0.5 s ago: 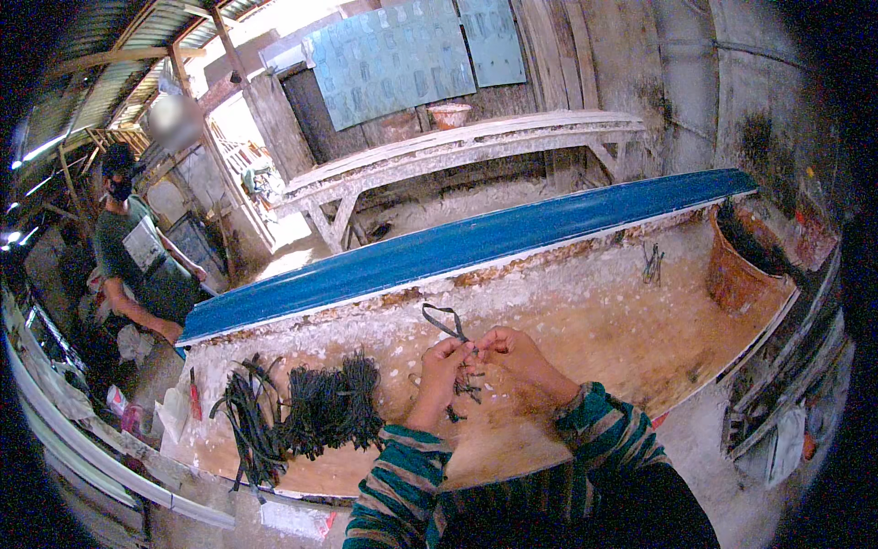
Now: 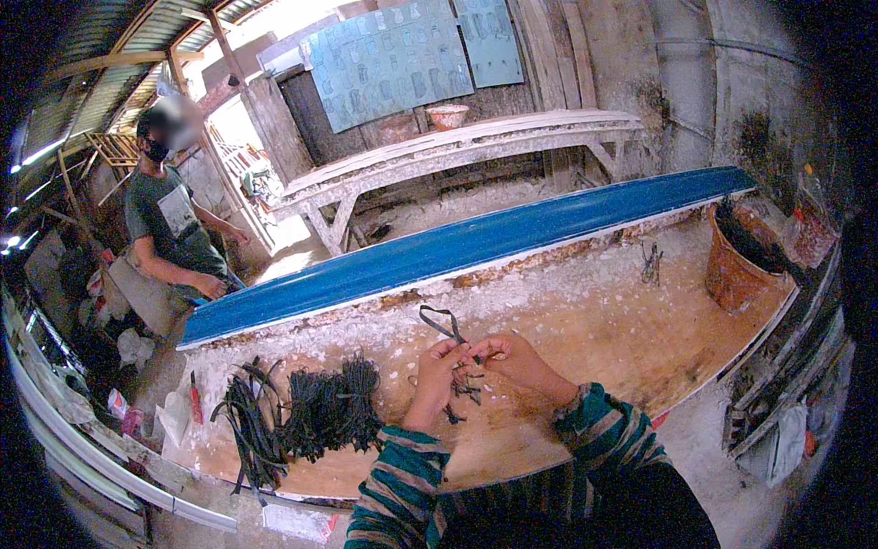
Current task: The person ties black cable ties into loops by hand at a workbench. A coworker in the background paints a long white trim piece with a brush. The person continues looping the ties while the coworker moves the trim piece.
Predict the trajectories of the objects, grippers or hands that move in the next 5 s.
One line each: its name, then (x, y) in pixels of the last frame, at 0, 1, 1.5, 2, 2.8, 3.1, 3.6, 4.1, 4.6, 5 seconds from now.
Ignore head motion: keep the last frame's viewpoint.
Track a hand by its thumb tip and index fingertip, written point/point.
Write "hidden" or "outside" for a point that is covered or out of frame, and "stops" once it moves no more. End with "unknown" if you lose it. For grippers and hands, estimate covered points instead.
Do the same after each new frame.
black looped tie strip: (450, 324) (445, 324) (442, 332) (439, 323) (446, 327) (444, 326) (441, 330) (452, 331) (470, 322) (478, 317)
right hand: (481, 364)/(471, 358) (482, 352)/(479, 355) (479, 355)/(480, 356) (477, 353)/(471, 341) (486, 358)/(481, 352) (483, 352)/(477, 346) (474, 358)/(472, 356) (476, 347)/(473, 349) stops

